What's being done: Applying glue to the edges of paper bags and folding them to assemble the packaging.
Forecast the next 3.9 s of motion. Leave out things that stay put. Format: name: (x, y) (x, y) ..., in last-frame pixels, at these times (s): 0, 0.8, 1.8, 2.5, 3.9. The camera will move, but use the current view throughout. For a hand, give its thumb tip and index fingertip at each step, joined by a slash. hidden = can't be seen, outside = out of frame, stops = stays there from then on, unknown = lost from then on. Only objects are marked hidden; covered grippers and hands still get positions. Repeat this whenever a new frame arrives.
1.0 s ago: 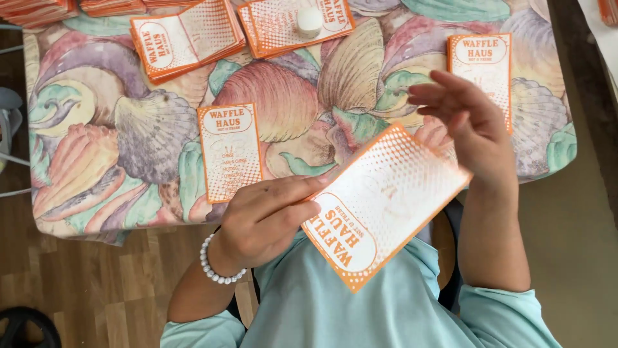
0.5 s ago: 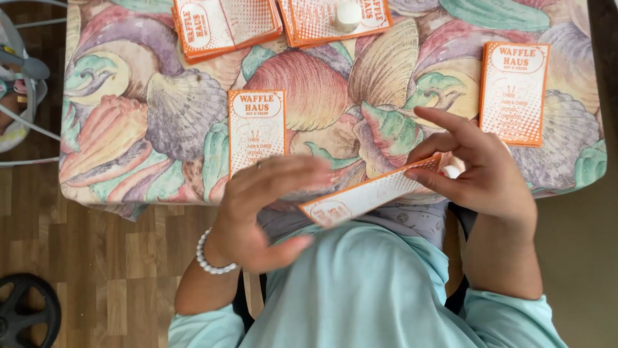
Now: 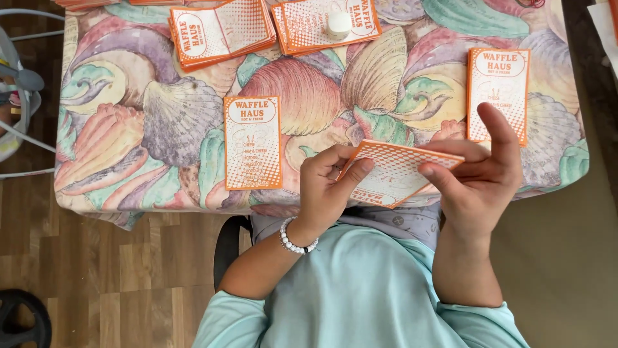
orange and white Waffle Haus paper bag: (398, 174) (391, 175) (375, 172) (382, 147) (390, 160)
left hand: (369, 162)/(366, 160) (362, 156)/(360, 150) (350, 157)/(350, 154) (313, 148)/(290, 107) (331, 146)/(327, 139)
right hand: (424, 169)/(489, 111) (429, 157)/(497, 110) (413, 134)/(412, 144) (430, 150)/(484, 96) (451, 146)/(489, 114)

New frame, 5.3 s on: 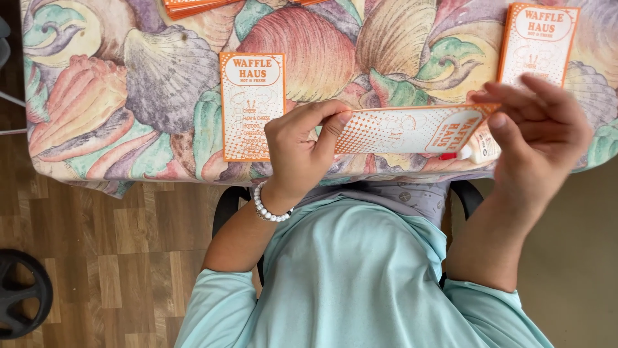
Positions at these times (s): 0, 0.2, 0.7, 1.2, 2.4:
orange and white Waffle Haus paper bag: (408, 130) (410, 122) (376, 145) (387, 135) (370, 99)
left hand: (343, 111)/(346, 112) (347, 117)/(350, 114) (342, 127)/(343, 127) (317, 112)/(318, 117) (346, 122)/(352, 85)
right hand: (493, 111)/(526, 81) (428, 131)/(465, 88) (394, 126)/(403, 130) (547, 106)/(525, 92) (365, 109)/(360, 78)

